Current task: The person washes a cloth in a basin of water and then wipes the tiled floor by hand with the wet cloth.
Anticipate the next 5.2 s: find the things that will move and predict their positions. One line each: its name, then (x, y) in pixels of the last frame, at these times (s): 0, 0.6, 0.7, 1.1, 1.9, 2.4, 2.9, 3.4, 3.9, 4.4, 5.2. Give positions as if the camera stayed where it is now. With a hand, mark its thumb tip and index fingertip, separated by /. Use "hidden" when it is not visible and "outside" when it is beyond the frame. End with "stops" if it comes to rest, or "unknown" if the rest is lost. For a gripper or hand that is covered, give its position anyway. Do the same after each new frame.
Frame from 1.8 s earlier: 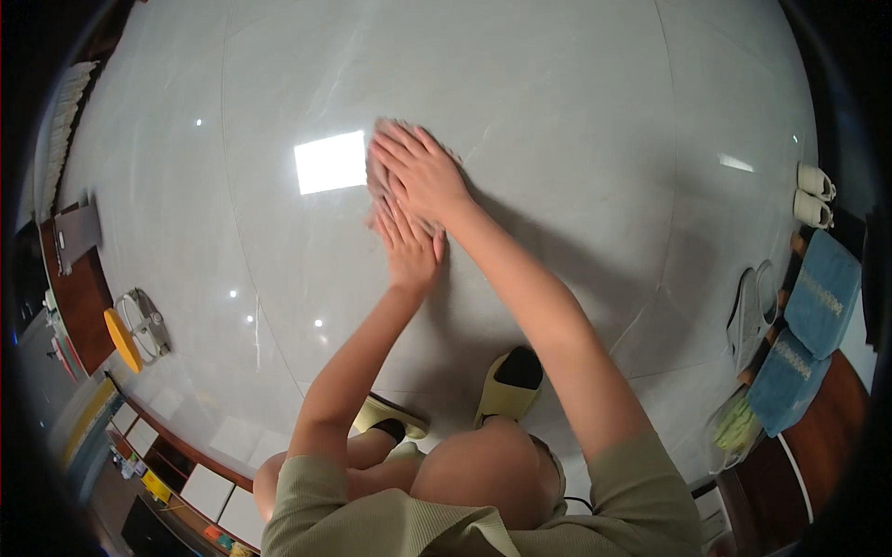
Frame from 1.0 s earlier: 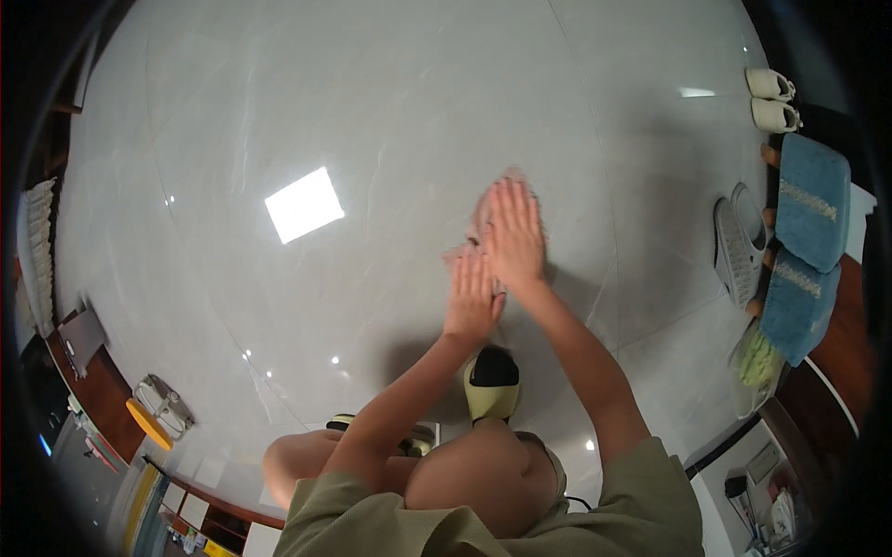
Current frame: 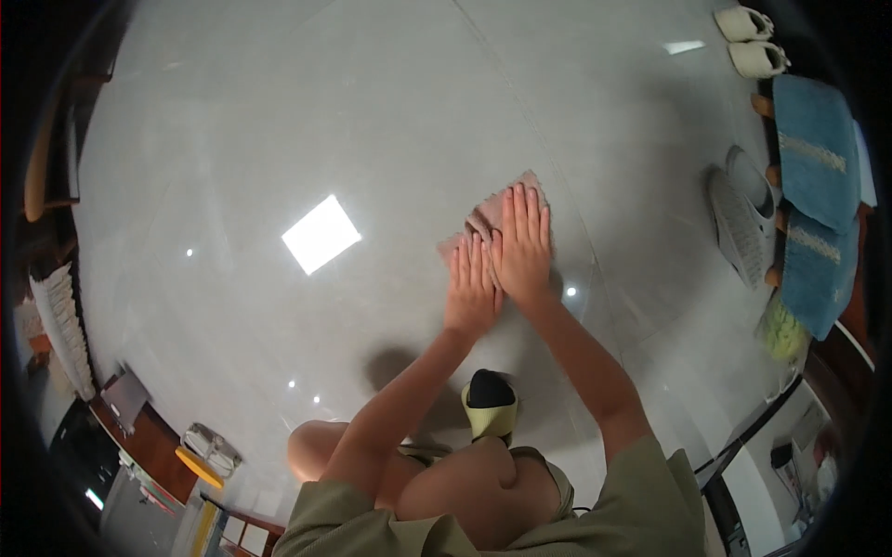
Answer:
pink cleaning cloth: (493, 231) (494, 119) (522, 145) (534, 227) (418, 341) (324, 307) (381, 372) (266, 329) (322, 407) (352, 411) (386, 403)
left hand: (499, 282)/(482, 242) (508, 172)/(485, 130) (530, 200)/(515, 155) (513, 267)/(519, 227) (428, 355)/(402, 330) (339, 324)/(310, 301) (394, 382)/(362, 366) (276, 334)/(251, 329) (332, 411)/(306, 408) (367, 415)/(340, 409) (426, 415)/(400, 404)
right hand: (495, 230)/(509, 191) (491, 112)/(495, 74) (525, 140)/(532, 103) (544, 224)/(563, 190) (430, 349)/(408, 323) (343, 321)/(321, 294) (393, 373)/(369, 357) (279, 333)/(260, 314) (330, 406)/(309, 400) (360, 414)/(336, 406) (382, 405)/(356, 399)

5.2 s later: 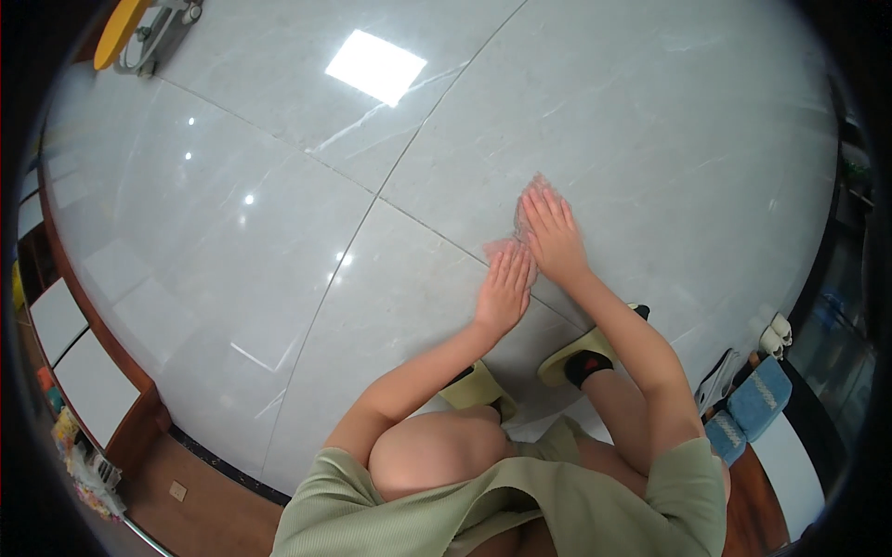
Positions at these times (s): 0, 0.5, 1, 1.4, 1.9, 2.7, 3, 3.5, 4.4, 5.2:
pink cleaning cloth: (525, 237) (492, 192) (550, 242) (515, 186) (610, 256) (633, 152) (658, 245) (639, 238) (660, 295) (698, 240)
left hand: (526, 290)/(524, 253) (503, 235)/(489, 197) (524, 263)/(531, 224) (507, 209)/(494, 166) (602, 278)/(613, 242) (623, 181)/(617, 140) (643, 270)/(651, 236) (616, 259)/(625, 225) (634, 337)/(645, 308) (675, 271)/(690, 244)
right hand: (527, 234)/(523, 197) (500, 201)/(502, 162) (553, 242)/(575, 213) (517, 187)/(520, 154) (611, 267)/(626, 240) unknown

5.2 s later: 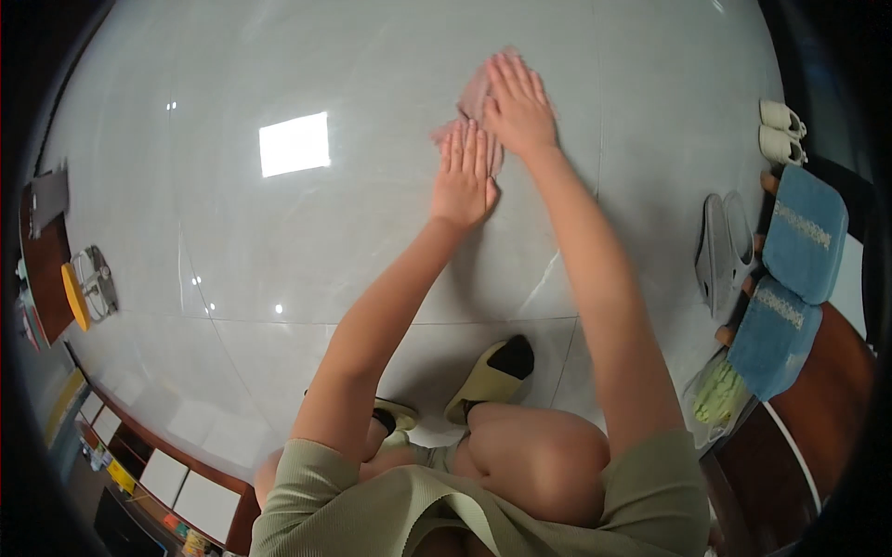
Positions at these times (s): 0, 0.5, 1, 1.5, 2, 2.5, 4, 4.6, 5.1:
pink cleaning cloth: (482, 114) (545, 190) (515, 158) (492, 287) (427, 219) (451, 307) (372, 291) (272, 318) (411, 309)
left hand: (484, 175)/(472, 130) (521, 210)/(544, 177) unknown
right hand: (483, 95)/(485, 59) (547, 218)/(571, 185) (526, 182)/(543, 148) (495, 290)/(502, 259) (442, 236)/(436, 203) (460, 318)/(446, 289) (391, 301)/(365, 282) (281, 315)/(256, 314) (421, 312)/(385, 310)

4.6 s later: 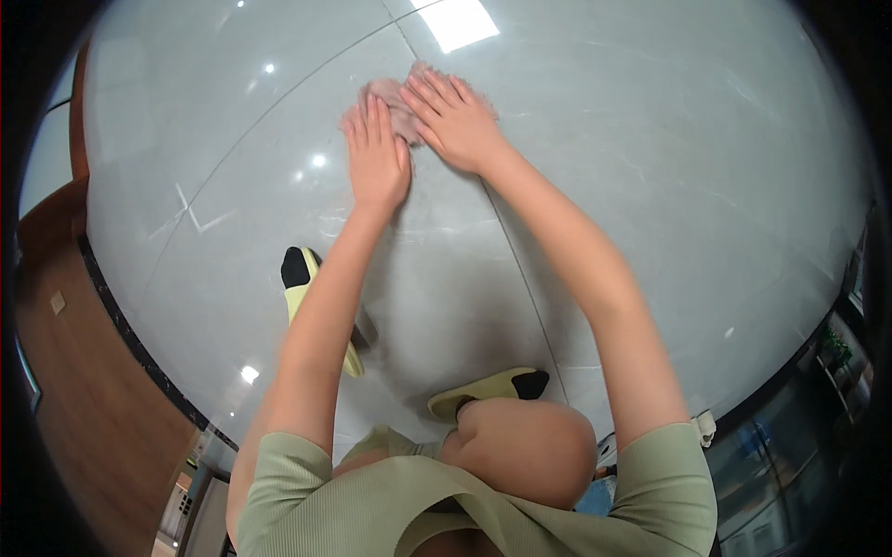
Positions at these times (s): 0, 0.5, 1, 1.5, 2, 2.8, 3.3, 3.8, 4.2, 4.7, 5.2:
pink cleaning cloth: (406, 113) (494, 271) (445, 165) (498, 276) (372, 196) (586, 295) (590, 319) (575, 321) (536, 325) (523, 323) (506, 324)
left hand: (400, 139)/(382, 102) (495, 310)/(489, 275) (447, 194)/(433, 152) (482, 294)/(490, 254) (368, 230)/(351, 195) (547, 332)/(570, 303) (556, 314)/(592, 313) (560, 299)/(585, 306) (512, 307)/(535, 311) (506, 306)/(530, 311) (486, 322)/(519, 311)
right hand: (420, 126)/(406, 90) (508, 287)/(493, 253) (462, 203)/(455, 163) (501, 301)/(498, 268) (394, 211)/(370, 180) (587, 305)/(584, 277) (574, 329)/(605, 323) (566, 336)/(585, 324) (530, 342)/(544, 330) (504, 340)/(539, 328) (507, 331)/(518, 322)

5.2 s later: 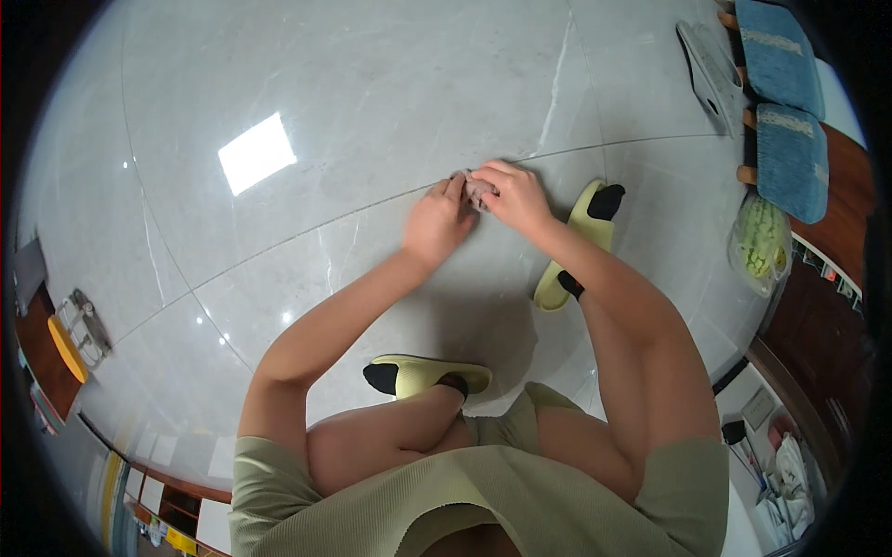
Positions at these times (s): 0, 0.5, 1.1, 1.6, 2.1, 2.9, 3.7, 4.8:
pink cleaning cloth: (477, 191) (491, 201) (484, 77) (479, 177) (470, 227) (317, 167) hidden hidden
left hand: (468, 214)/(463, 174) (504, 225)/(482, 175) (471, 90)/(466, 75) (468, 186)/(466, 178) (456, 253)/(458, 233) (255, 211)/(286, 182) unknown
right hand: (488, 190)/(478, 176) (504, 203)/(487, 174) (499, 92)/(477, 74) (497, 197)/(488, 189) (479, 233)/(480, 232) (327, 128)/(290, 139) unknown

